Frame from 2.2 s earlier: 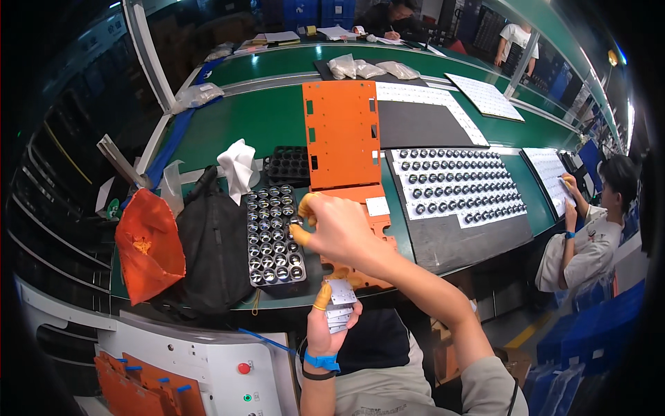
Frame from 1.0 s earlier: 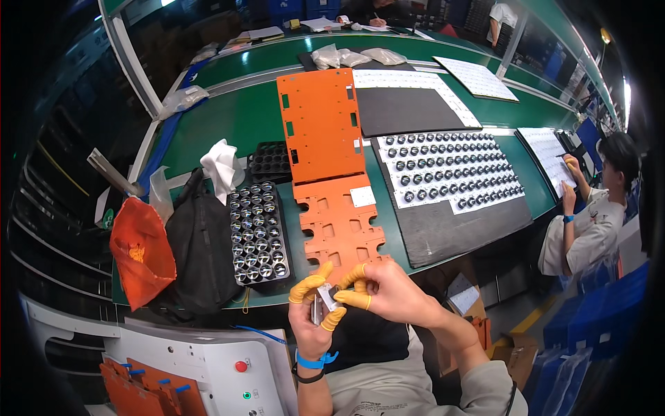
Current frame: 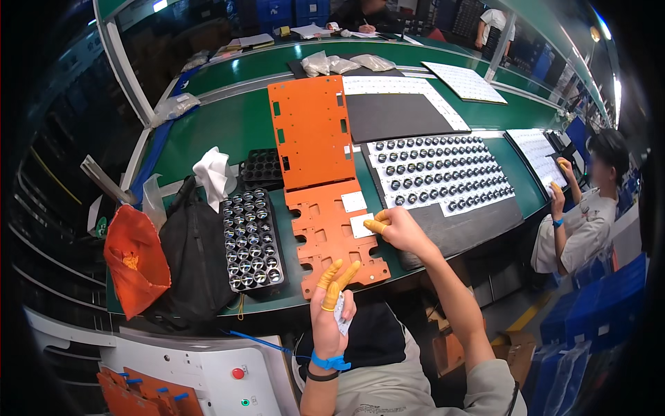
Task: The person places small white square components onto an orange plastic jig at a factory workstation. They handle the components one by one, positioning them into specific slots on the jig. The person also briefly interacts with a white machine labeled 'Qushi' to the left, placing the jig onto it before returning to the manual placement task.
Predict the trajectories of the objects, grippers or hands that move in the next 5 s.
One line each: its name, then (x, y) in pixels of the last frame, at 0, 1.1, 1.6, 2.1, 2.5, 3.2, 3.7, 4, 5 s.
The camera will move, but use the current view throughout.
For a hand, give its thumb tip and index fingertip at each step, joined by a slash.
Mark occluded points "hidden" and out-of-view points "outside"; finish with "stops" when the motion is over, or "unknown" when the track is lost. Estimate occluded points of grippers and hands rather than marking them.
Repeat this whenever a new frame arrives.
stack of white square plates: (341, 313) (322, 305) (314, 311) (314, 318) (313, 318) (318, 319) (313, 319) (322, 310) (339, 311)
white square plate: hidden hidden (305, 298) (312, 304) (308, 295) (315, 299) (322, 300) (320, 295) (370, 255)
round black lens: hidden hidden (265, 214) (268, 213) (294, 233) (328, 296) (331, 300) (330, 297) hidden
left hand: (332, 286)/(340, 263) (300, 291)/(314, 274) (298, 303)/(308, 277) (302, 308)/(309, 282) (294, 291)/(314, 272) (311, 308)/(309, 275) (326, 312)/(310, 278) (320, 305)/(312, 275) (336, 296)/(340, 278)
right hand: (367, 223)/(379, 231) (317, 321)/(295, 279) (275, 222)/(281, 208) (270, 219)/(278, 207) (295, 246)/(302, 230) (336, 308)/(326, 285) (343, 308)/(331, 292) (343, 307)/(332, 287) (372, 255)/(393, 263)

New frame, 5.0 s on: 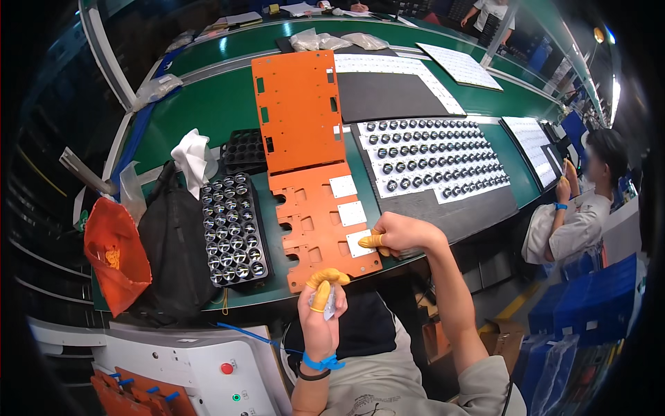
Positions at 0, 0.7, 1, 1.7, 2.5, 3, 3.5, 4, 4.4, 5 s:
stack of white square plates: (328, 305) (290, 317) (290, 321) (291, 313) (303, 309) (330, 320) (319, 310) hidden hidden hidden
white square plate: hidden (283, 296) (286, 300) (310, 295) (324, 296) (334, 303) (346, 300) (294, 306) (283, 305) (299, 270)
round black lens: hidden hidden (249, 188) (319, 290) (329, 300) (332, 300) (341, 296) hidden hidden hidden
left hand: (325, 289)/(329, 269) (257, 293)/(288, 272) (257, 299)/(292, 273) (296, 311)/(295, 270) (313, 311)/(311, 273) (304, 293)/(336, 275) (351, 305)/(336, 282) (293, 301)/(282, 299) (280, 299)/(272, 299) (293, 267)/(286, 272)
right hand: (362, 243)/(384, 251) (265, 204)/(276, 195) (247, 192)/(260, 180) (325, 296)/(314, 275) (340, 308)/(328, 290) (343, 313)/(332, 287) (347, 306)/(336, 282) (331, 294)/(320, 263) (318, 285)/(293, 267) (363, 308)/(353, 287)

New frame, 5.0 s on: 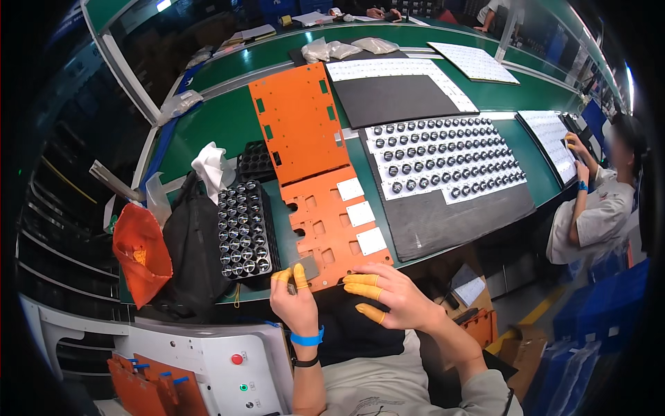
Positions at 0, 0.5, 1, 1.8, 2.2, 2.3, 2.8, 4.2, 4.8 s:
white square plate: hidden hidden hidden hidden hidden hidden (302, 319) (305, 299) (338, 288)
round black lens: hidden hidden hidden hidden hidden (260, 183) (256, 185) (313, 305) (336, 283)
left hand: (299, 267)/(294, 271) (304, 262)/(297, 268) (304, 265)/(299, 271) (308, 299)/(299, 294) (307, 347)/(296, 305) (311, 346)/(300, 307) (291, 325)/(304, 296) (297, 302)/(312, 287) (334, 301)/(327, 271)
right hand: (361, 307)/(349, 286) (354, 323)/(342, 304) (325, 271)/(320, 260) (320, 266)/(319, 253) (265, 196)/(271, 186) (259, 189)/(265, 178) (254, 190)/(258, 179) (327, 310)/(308, 298) (349, 288)/(326, 271)

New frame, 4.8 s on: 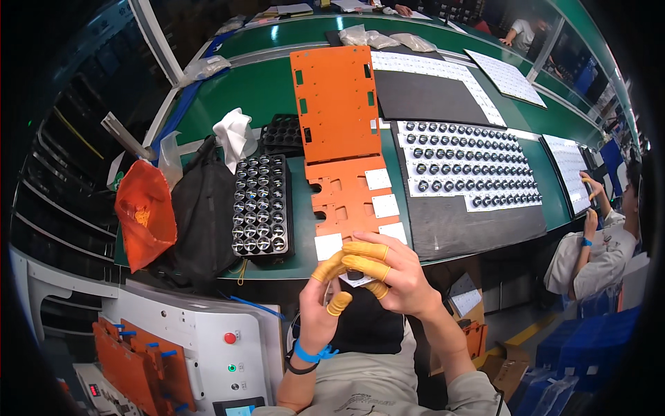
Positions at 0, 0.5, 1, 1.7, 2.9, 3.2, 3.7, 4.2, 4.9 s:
white square plate: (356, 279) (335, 250) (319, 218) (318, 218) (325, 216) stops
white square plate: hidden hidden hidden hidden hidden (311, 282) (279, 303) (274, 309) (285, 302)
round black lens: hidden hidden hidden hidden (278, 244) (278, 244) (278, 244) (278, 243) (293, 300)
left hand: (351, 292)/(345, 260) (330, 245)/(318, 244) (311, 219)/(302, 220) (310, 220)/(304, 231) (340, 246)/(337, 220) (327, 305)/(321, 254) (283, 304)/(288, 275) (271, 313)/(276, 282) (297, 329)/(267, 281)
right hand: (365, 280)/(347, 259) (351, 265)/(347, 238) (347, 268)/(345, 244) (350, 271)/(346, 246) (361, 263)/(358, 246) (360, 261)/(358, 248) (311, 257)/(306, 246) (270, 251)/(282, 236) (308, 310)/(296, 288)

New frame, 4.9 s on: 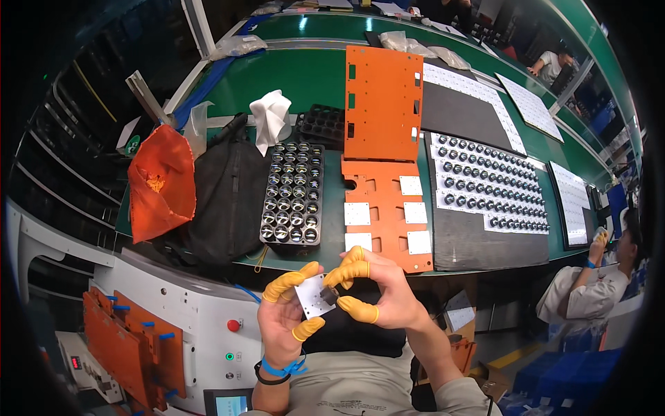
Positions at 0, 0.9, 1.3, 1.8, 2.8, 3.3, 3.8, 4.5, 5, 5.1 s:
orange hinged jig: (381, 158) (381, 158) (381, 158) (381, 158) (381, 158) (381, 158) (381, 158) (387, 166) (381, 217) (381, 217)
white square plate: (315, 296) (329, 306) (368, 290) (378, 278) (348, 184) (344, 185) (347, 185) (357, 182) hidden hidden
round black lens: (329, 295) (327, 302) (363, 284) (375, 272) hidden hidden hidden hidden hidden hidden
left hand: (325, 325)/(296, 272) (304, 293)/(336, 279) (352, 299)/(356, 269) (379, 283)/(367, 264) (333, 182)/(332, 187) (335, 192)/(330, 192) (343, 191)/(335, 191) (365, 275)/(340, 253) (370, 270)/(356, 246) (370, 271)/(358, 247)
right hand: (338, 307)/(329, 283) (342, 314)/(329, 290) (362, 295)/(360, 271) (374, 287)/(373, 255) (380, 264)/(401, 221) (380, 264)/(397, 223) (384, 258)/(394, 225) (422, 117)/(431, 103) (407, 267)/(423, 224) (411, 271)/(430, 219)

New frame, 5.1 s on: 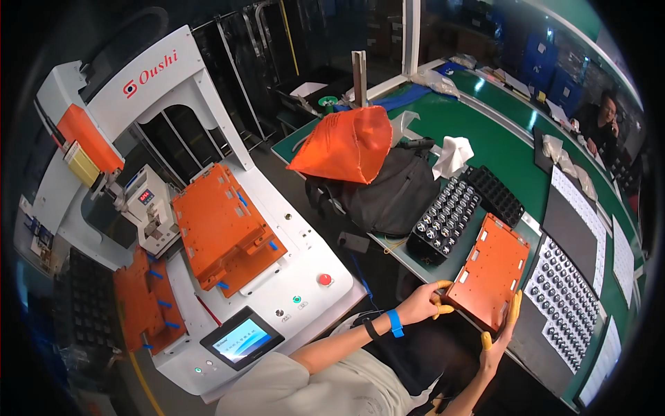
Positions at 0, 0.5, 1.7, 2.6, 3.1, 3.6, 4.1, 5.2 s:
orange hinged jig: (489, 271) (490, 287) (121, 312) (127, 298) (120, 298) (120, 298) (120, 298) hidden
orange hinged jig: (218, 224) (218, 224) (218, 224) (218, 224) (215, 222) (225, 220) (219, 213) (463, 307)
left hand: (453, 309)/(455, 288) (466, 318)/(465, 306) (115, 341)/(120, 334) (150, 320)/(121, 344) (225, 365)/(205, 368) (225, 368)/(203, 369) (218, 321)/(222, 309) (362, 305)/(393, 310)
right hand: (483, 323)/(516, 294) (512, 307)/(521, 289) (130, 296)/(135, 279) (148, 295)/(146, 271) (235, 268)/(233, 267) (233, 247)/(242, 269) (214, 229)/(225, 252) (423, 381)/(444, 351)

